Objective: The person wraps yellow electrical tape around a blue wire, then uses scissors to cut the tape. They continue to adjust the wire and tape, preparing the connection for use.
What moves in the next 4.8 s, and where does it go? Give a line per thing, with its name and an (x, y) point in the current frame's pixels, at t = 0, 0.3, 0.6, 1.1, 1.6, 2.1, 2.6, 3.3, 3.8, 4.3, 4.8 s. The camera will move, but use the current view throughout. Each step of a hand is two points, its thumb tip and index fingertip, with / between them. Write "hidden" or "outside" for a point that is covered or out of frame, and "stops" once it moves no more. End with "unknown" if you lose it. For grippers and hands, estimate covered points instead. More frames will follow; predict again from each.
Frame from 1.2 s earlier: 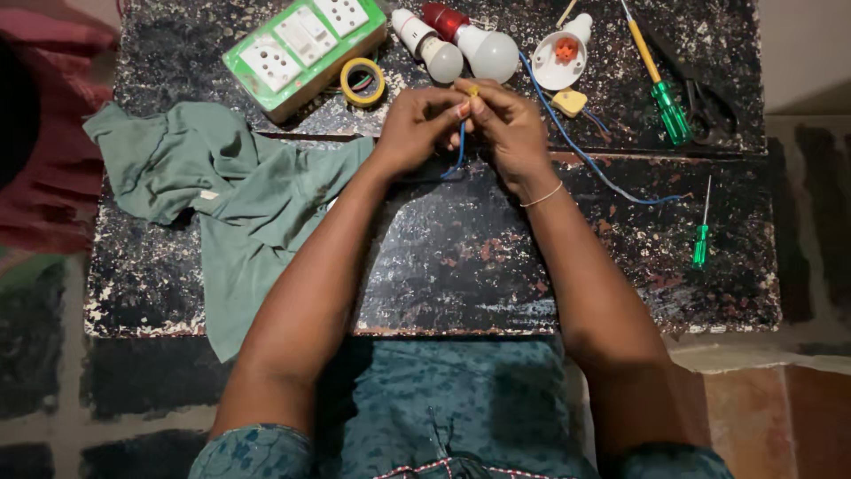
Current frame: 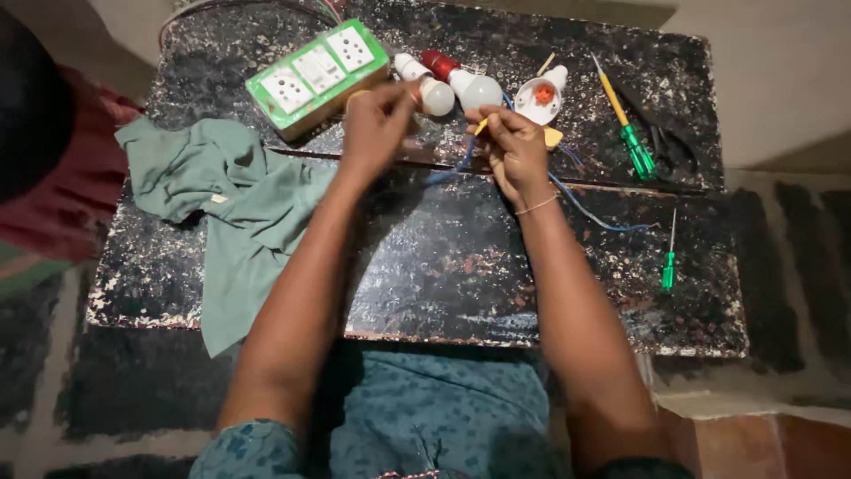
blue wire with yellow taped end: (445, 174) (414, 182) (420, 185) (413, 187) (424, 193) (436, 190) (429, 167) (409, 128) (522, 212) (458, 197) (451, 194)
green cloth: (229, 206) (229, 206) (229, 206) (229, 206) (229, 206) (229, 206) (229, 206) (189, 181) (235, 164) (244, 174) (236, 176)
left hand: (418, 90)/(426, 77) (344, 150)/(356, 133) (336, 260)/(378, 236) (352, 266)/(375, 240) (439, 183)/(439, 158) (388, 226)/(389, 217) (350, 250)/(346, 245) (300, 183)/(301, 164) (334, 183)/(329, 165) (333, 186)/(319, 169) (340, 152)/(327, 132)
right hand: (494, 116)/(484, 109) (535, 95)/(525, 91) (533, 86)/(523, 76) (518, 86)/(512, 69) (457, 114)/(461, 103) (513, 97)/(515, 81) (561, 92)/(558, 79) (468, 125)/(485, 98) (416, 160)/(388, 148) (396, 152)/(396, 141) (389, 160)/(391, 152)

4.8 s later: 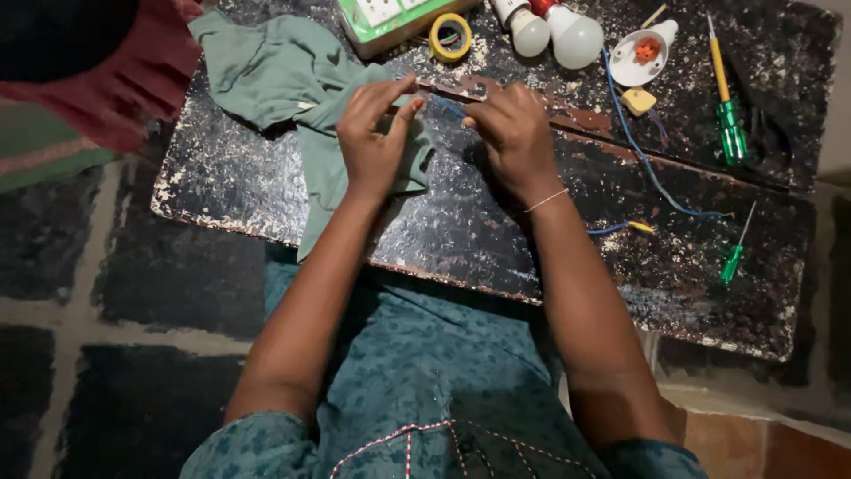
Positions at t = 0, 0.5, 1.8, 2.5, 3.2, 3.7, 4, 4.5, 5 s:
blue wire with yellow taped end: (525, 173) (525, 147) (555, 74) (582, 60) (565, 66) (580, 34) (557, 60) (580, 53) (564, 65)
left hand: (417, 102)/(409, 77) (438, 33)/(429, 7) (469, 21)/(468, 13) (438, 23)/outside (441, 40)/outside (447, 37)/outside (431, 12)/outside (442, 14)/outside (444, 13)/outside
right hand: (467, 122)/(471, 113) (498, 120)/(483, 90) outside outside outside outside outside outside outside

